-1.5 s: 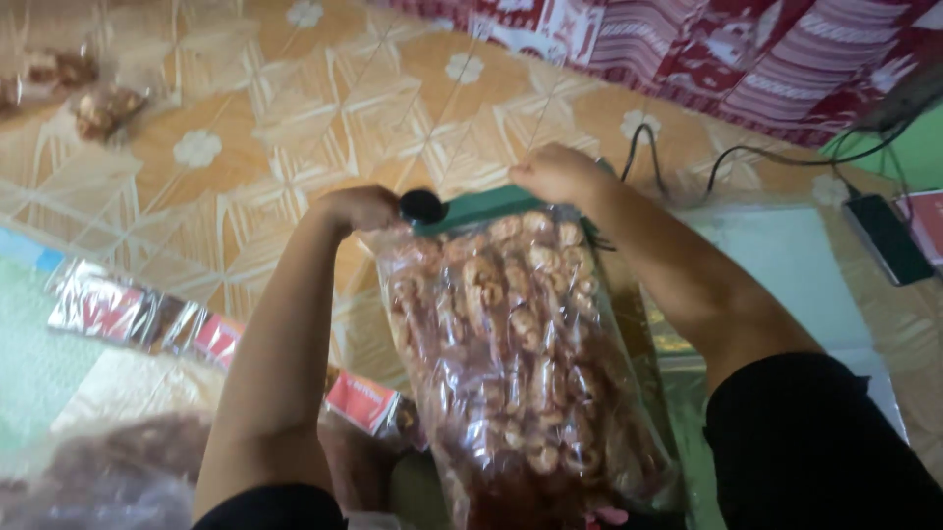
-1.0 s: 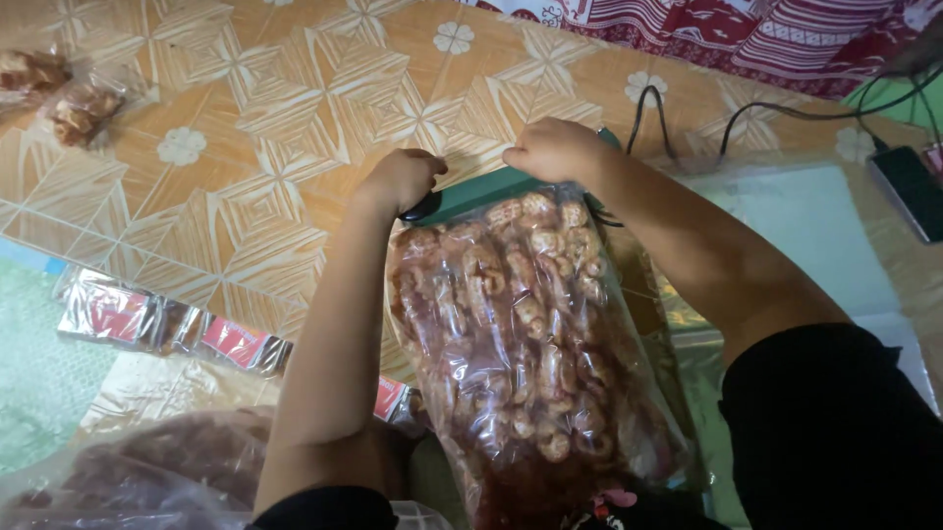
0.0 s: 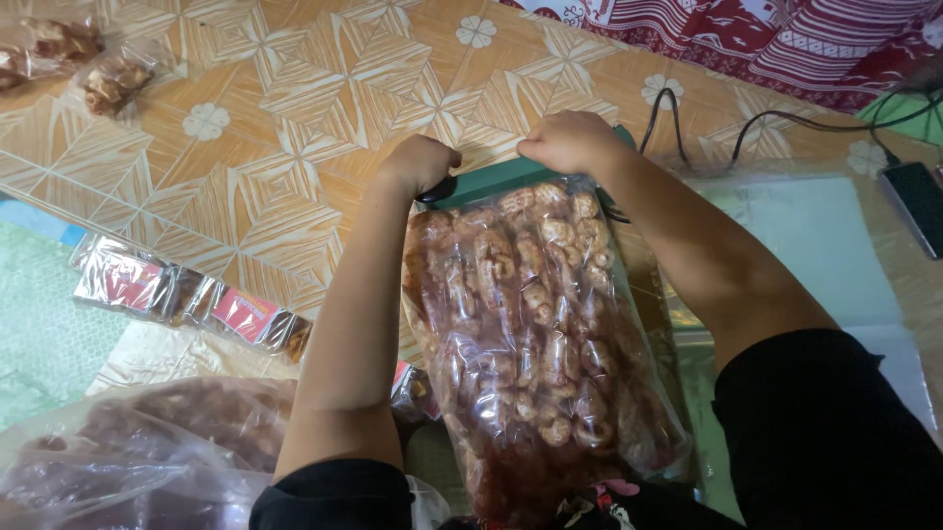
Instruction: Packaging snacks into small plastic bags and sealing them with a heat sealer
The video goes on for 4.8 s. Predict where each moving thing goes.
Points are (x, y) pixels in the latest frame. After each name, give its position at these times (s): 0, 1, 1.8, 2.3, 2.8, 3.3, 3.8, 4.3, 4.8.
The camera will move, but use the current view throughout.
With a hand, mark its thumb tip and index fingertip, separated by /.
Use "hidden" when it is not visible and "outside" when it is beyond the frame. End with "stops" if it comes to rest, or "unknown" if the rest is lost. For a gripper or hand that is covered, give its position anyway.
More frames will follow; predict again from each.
clear bag packed with snacks: (536, 336) (545, 340) (541, 303) (557, 252) (583, 216) (603, 245) (598, 237) (589, 280) (585, 256)
green heat sealer: (519, 177) (562, 220) (584, 347) stops
left hand: (446, 172)/(456, 165) (448, 133)/(426, 136) (402, 151)/(362, 150) (466, 252)/(415, 190) (591, 284)/(459, 202) (540, 152)/(553, 112) (450, 287)/(483, 263) (431, 294)/(409, 269) (594, 251)/(574, 206)
right hand: (523, 149)/(541, 164) (574, 198)/(612, 168) (570, 215)/(587, 173) (706, 242)/(762, 144) (727, 201)/(797, 149) (734, 208)/(666, 154) (471, 320)/(455, 237) (601, 249)/(585, 208) (605, 239)/(596, 201)

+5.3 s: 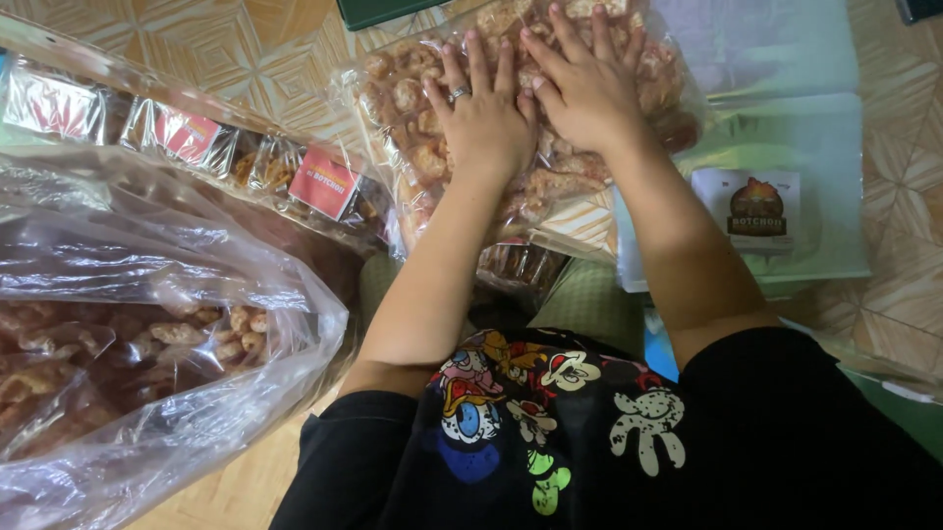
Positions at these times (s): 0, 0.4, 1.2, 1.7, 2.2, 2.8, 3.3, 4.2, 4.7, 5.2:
clear bag packed with snacks: (523, 112) (519, 113) (518, 103) (521, 101) (518, 106) (523, 118) (508, 99) outside (417, 65) (424, 79)
left hand: (526, 96)/(499, 44) (525, 91)/(499, 42) (526, 93)/(502, 42) (527, 90)/(504, 39) (523, 90)/(501, 44) (398, 65)/(366, 30) (371, 135)/(334, 126) outside outside outside
right hand: (539, 79)/(528, 35) (544, 67)/(537, 19) (573, 31)/outside (513, 36)/outside (531, 85)/(530, 46) (509, 173)/(492, 168) (472, 215)/(434, 187) outside outside outside

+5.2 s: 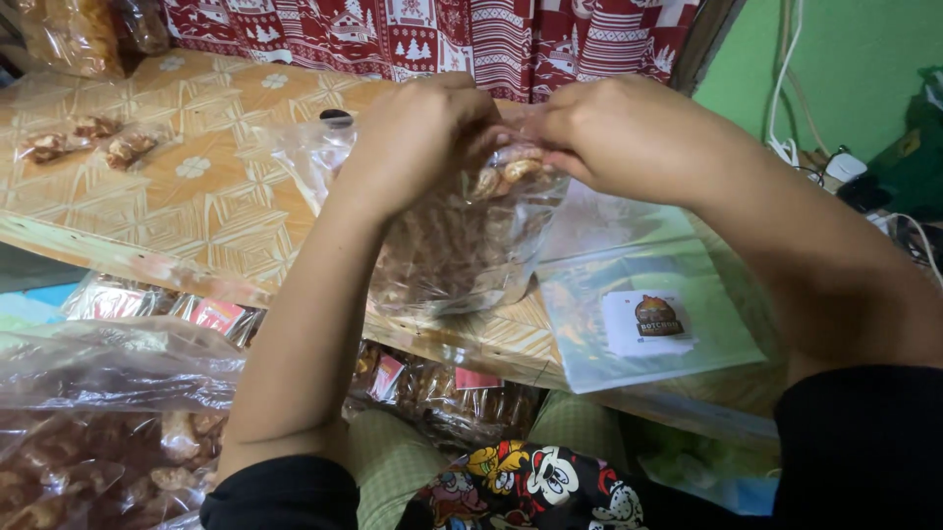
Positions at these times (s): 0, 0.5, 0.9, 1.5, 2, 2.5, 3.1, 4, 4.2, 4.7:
clear bag packed with snacks: (449, 213) (449, 210) (450, 207) (441, 203) (458, 207) (443, 284) (374, 334) (423, 346) (428, 340) (431, 344)
green heat sealer: (337, 121) (337, 121) (337, 121) (337, 121) (337, 121) (337, 121) (337, 121) (449, 190) (455, 188) (465, 195)
left hand: (499, 137)/(480, 130) (489, 127)/(474, 123) (482, 133)/(469, 115) (342, 161)/(330, 128) (312, 158)/(300, 162) (286, 208)/(287, 208) (223, 296)/(237, 294) (306, 232)/(312, 240) (311, 225)/(316, 237) (317, 224)/(322, 231)
right hand: (562, 158)/(538, 133) (553, 151)/(533, 73) (557, 133)/(554, 116) (577, 118)/(572, 113) (621, 86)/(627, 88) (491, 133)/(477, 138) (361, 178)/(357, 195) (412, 148)/(456, 192) (422, 157)/(465, 176) (426, 174)/(474, 180)

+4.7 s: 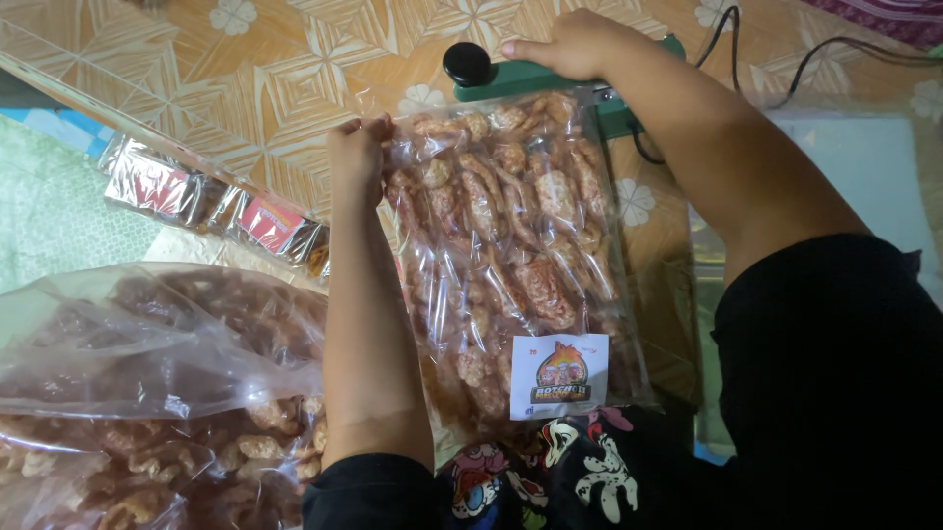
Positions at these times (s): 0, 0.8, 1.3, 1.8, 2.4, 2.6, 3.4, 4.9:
clear bag packed with snacks: (513, 268) (523, 256) (523, 256) (542, 258) (547, 247) (542, 241) (648, 157) (668, 137)
green heat sealer: (560, 82) (560, 79) (560, 80) (577, 73) (562, 54) (559, 53) (521, 53) (521, 53)
left hand: (381, 119)/(387, 128) (458, 2)/outside (498, 30)/(480, 35) (509, 18)/(482, 17) outside outside (514, 231)/(501, 205) (475, 218)/(495, 201)
right hand: (509, 51)/(566, 58) (502, 46)/(556, 66) (585, 47)/(600, 36) (592, 253)/(592, 236) (579, 227)/(598, 191) (576, 222)/(582, 188) (689, 260)/(705, 196) (741, 179)/(750, 141)

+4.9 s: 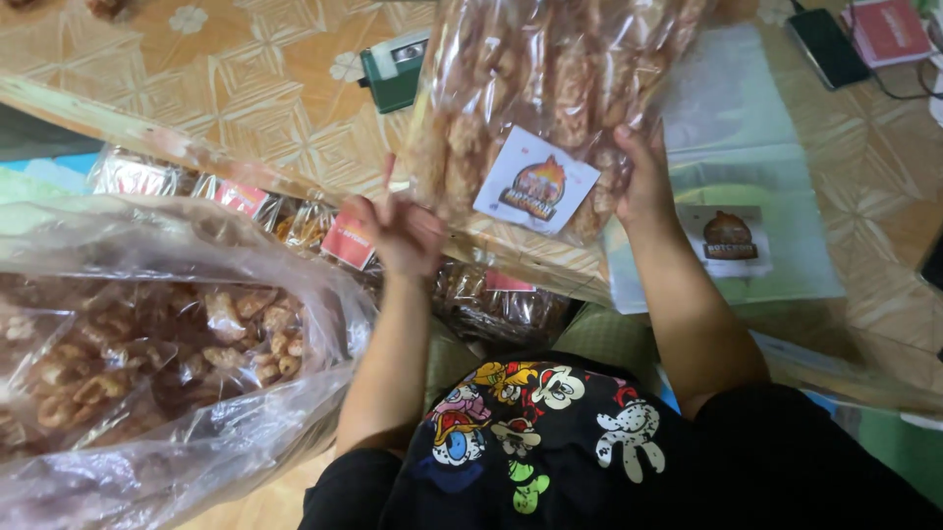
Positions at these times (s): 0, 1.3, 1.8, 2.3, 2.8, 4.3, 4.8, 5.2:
clear bag packed with snacks: (548, 103) (188, 15) (269, 43) stops
stack of printed logo labels: (723, 240) (723, 240) (723, 240) (718, 210) (724, 186) (849, 106) (853, 93) (845, 106)
empty clear plastic bag: hidden hidden hidden hidden hidden (671, 177) (657, 149) (608, 118)
left hand: (378, 192)/(401, 177) (201, 76)/(185, 96) (384, 108)/(325, 105) (517, 173)/(526, 151) (659, 197)/(656, 194) (643, 187)/(639, 187) (593, 138)/(577, 145) (579, 109)/(564, 116)
right hand: (619, 137)/(626, 104) (493, 216)/(490, 173) (495, 205)/(485, 171) (746, 209)/(776, 202) (712, 199)/(726, 214) (863, 117)/(863, 128) (813, 100)/(836, 99) (618, 147)/(627, 136)

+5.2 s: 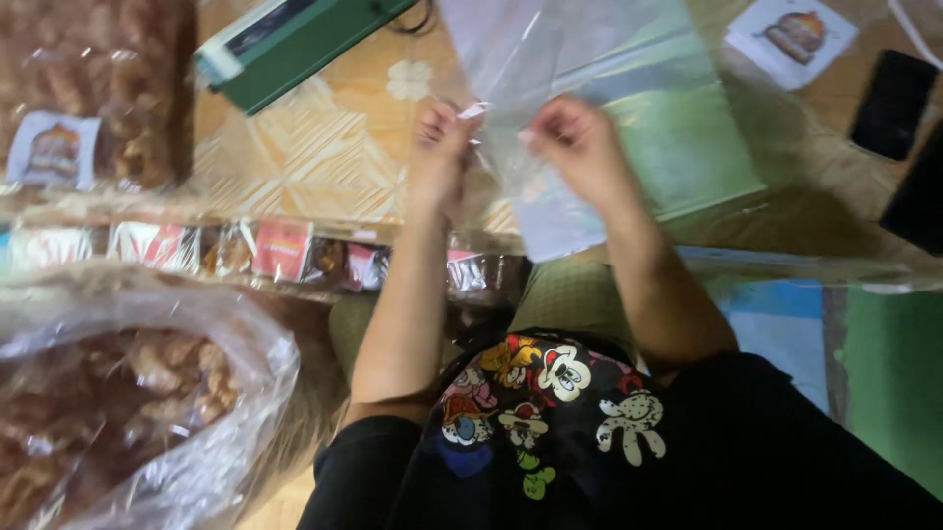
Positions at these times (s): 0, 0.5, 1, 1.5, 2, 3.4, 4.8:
empty clear plastic bag: (508, 110) (480, 142) (432, 135) (506, 169) (535, 163) (458, 175) (386, 171)
left hand: (471, 108)/(457, 120) (476, 88)/(476, 72) (602, 174)/(602, 158) (661, 299)/(673, 288) (371, 117)/(326, 110) (371, 112)/(310, 115) (348, 193)/(339, 177)
right hand: (529, 138)/(535, 124) (513, 152)/(513, 144) (398, 109)/(394, 42) (383, 101)/(385, 48) (381, 106)/(350, 18) (519, 230)/(501, 178) (327, 263)/(289, 223)

